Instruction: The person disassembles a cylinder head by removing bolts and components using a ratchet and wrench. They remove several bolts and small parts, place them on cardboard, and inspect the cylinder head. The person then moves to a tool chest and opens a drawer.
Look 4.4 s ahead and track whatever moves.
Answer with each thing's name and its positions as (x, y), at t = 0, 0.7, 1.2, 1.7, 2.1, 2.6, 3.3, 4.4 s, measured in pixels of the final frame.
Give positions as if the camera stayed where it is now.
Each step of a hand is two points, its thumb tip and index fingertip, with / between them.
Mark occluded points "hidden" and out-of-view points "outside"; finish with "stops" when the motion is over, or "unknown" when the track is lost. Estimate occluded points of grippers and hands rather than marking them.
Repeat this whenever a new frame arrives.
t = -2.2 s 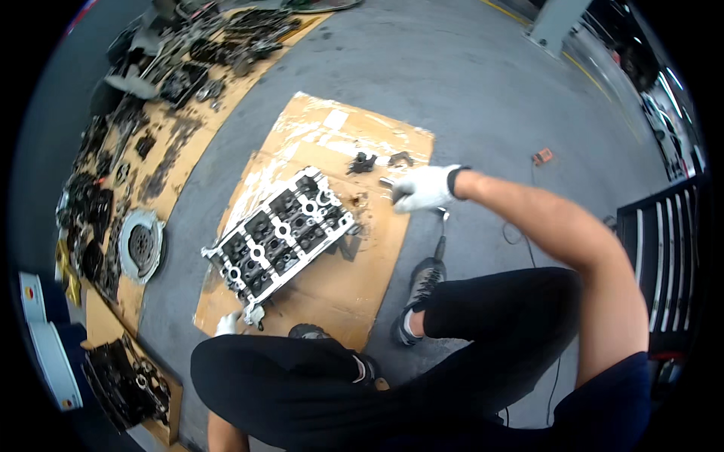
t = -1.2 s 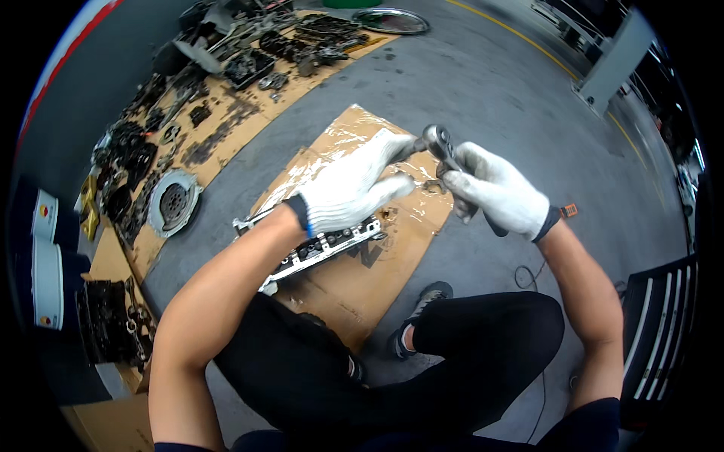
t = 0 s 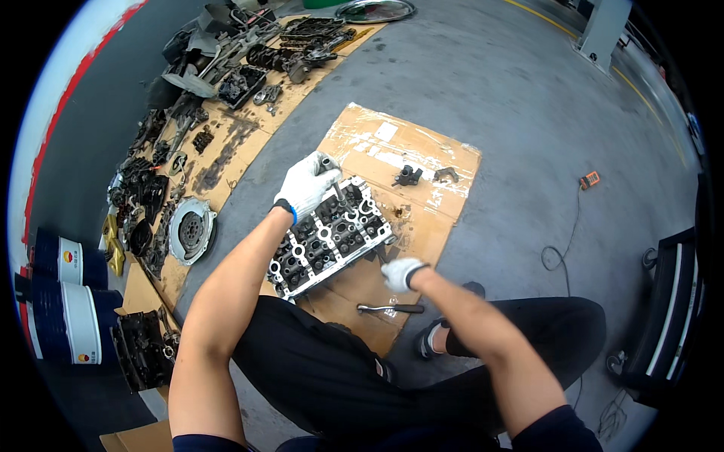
extension bar with spark plug socket: (333, 181) (346, 196) (341, 195) (345, 197) (346, 203) (346, 210) (353, 201) (355, 200)
left hand: (338, 173)/(336, 170) (344, 202)/(335, 197) (339, 199)/(331, 197) (348, 200)/(342, 195) (283, 209)/(279, 201) (204, 284)/(200, 273) (201, 288)/(197, 283) (197, 310)/(193, 313)
right hand: (392, 279)/(392, 276) (464, 204)/(466, 198) (472, 197)/(472, 190) (440, 208)/(443, 201) (324, 197)/(336, 184) (344, 199)/(344, 195) (353, 201)/(358, 193) (347, 201)/(348, 191)

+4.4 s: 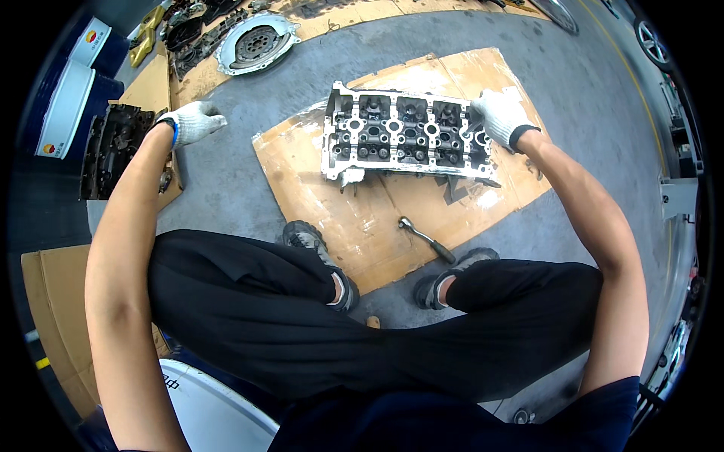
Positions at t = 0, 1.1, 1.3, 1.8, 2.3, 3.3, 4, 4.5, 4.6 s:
left hand: (224, 121)/(214, 124) (225, 117)/(218, 120) (225, 119)/(220, 119) (227, 120)/(220, 119) (227, 121)/(221, 122) (234, 118)/(226, 118) stops
right hand: (478, 120)/(480, 113) (480, 117)/(484, 118) (478, 118)/(480, 116) (481, 115)/(482, 116) (481, 120)/(484, 120) (486, 122)/(481, 120) (487, 122)/(488, 125) (486, 121)/(488, 120) (483, 121)/(484, 119)

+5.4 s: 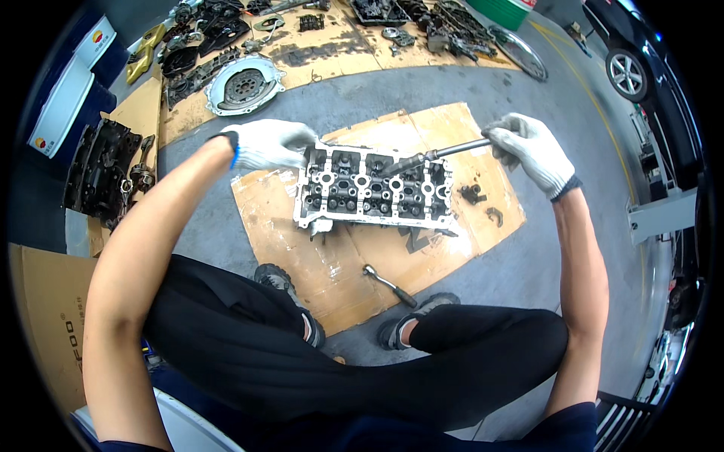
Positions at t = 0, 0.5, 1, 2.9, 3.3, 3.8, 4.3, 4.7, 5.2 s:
extension bar with spark plug socket: (438, 154) (435, 138) (445, 160) (399, 174) (397, 172) (406, 177) stops
spark plug: (382, 174) (361, 149) (305, 113) (262, 146) (253, 144) stops
left hand: (309, 166)/(315, 142) (366, 169)/(360, 150) (305, 124)/(308, 124) (266, 152)/(256, 154) (259, 151)/(250, 151) (249, 144)/(243, 146) (250, 147)/(243, 148) stops
right hand: (494, 133)/(491, 138) (507, 129)/(497, 131) (484, 144)/(483, 150) (407, 174)/(411, 172) (407, 170)/(409, 167) (412, 163)/(408, 156) stops

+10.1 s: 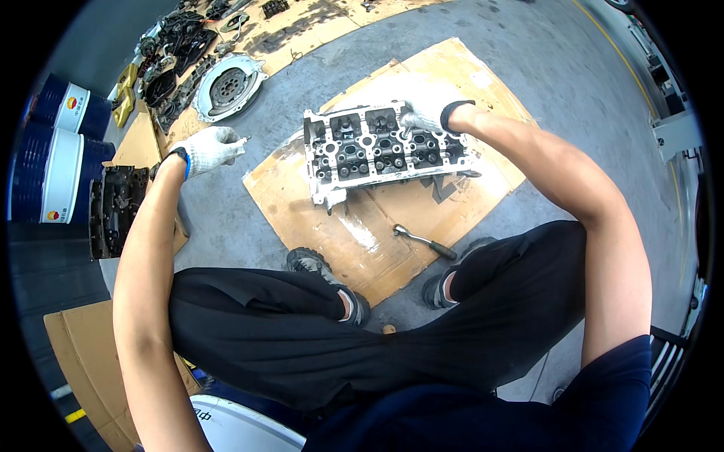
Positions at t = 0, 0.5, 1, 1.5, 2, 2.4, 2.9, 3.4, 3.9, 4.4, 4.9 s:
extension bar with spark plug socket: (403, 124) (403, 124) (400, 123) (402, 125) (415, 112) (390, 91) (394, 83) (391, 100) (372, 121) (363, 133) (359, 132)
spark plug: (241, 141) (242, 142) (241, 143) (242, 142) (255, 114) (316, 103) (283, 112) (252, 122) (225, 132) (238, 129) hidden
spark plug: hidden hidden hidden hidden hidden (331, 134) (325, 124) (247, 112) (236, 120) (249, 120) (262, 119)
left hand: (245, 146)/(231, 155) (246, 147)/(232, 155) (245, 150)/(233, 154) (248, 147)/(233, 154) (264, 121)/(258, 129) (324, 104)/(329, 120) (324, 118)/(327, 134) (248, 111)/(253, 122) (239, 98)/(250, 106) (259, 98)/(266, 105) (268, 120)/(268, 128)
right hand: (410, 114)/(399, 110) (410, 113)/(403, 108) (409, 115)/(397, 107) (405, 112)/(390, 105) (421, 96)/(419, 93) (448, 47)/(447, 58) (452, 42)/(449, 53) (408, 70)/(420, 76) (373, 105)/(386, 101) (367, 127)/(366, 126) (373, 122)/(372, 121)

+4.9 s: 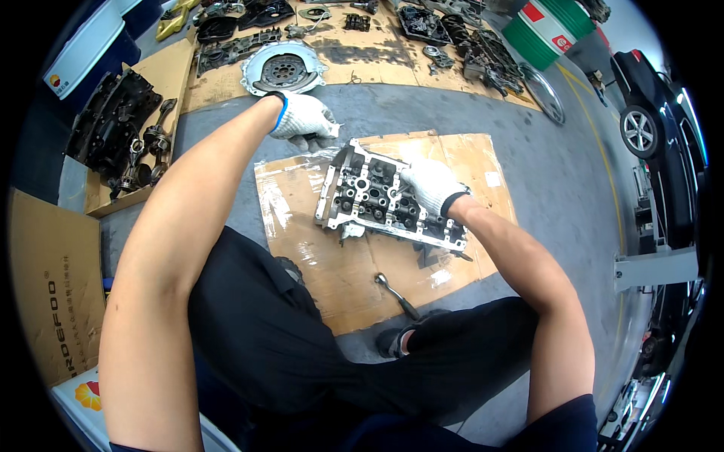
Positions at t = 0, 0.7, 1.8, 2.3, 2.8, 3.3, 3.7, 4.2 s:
spark plug: hidden hidden hidden hidden hidden (487, 90) (537, 127) (532, 124)
spark plug: (333, 128) hidden hidden hidden hidden (506, 66) (552, 97) (547, 94)
left hand: (338, 132)/(331, 138) (349, 147)/(343, 146) (345, 150)/(337, 152) (350, 150)/(338, 151) (381, 122)/(372, 136) (505, 29)/(524, 59) (550, 53)/(565, 74) (543, 52)/(560, 75)
right hand: (414, 181)/(411, 180) (408, 180)/(413, 176) (409, 180)/(415, 178) (414, 178)/(418, 173) (410, 179)/(411, 174) (402, 178)/(403, 174) stops

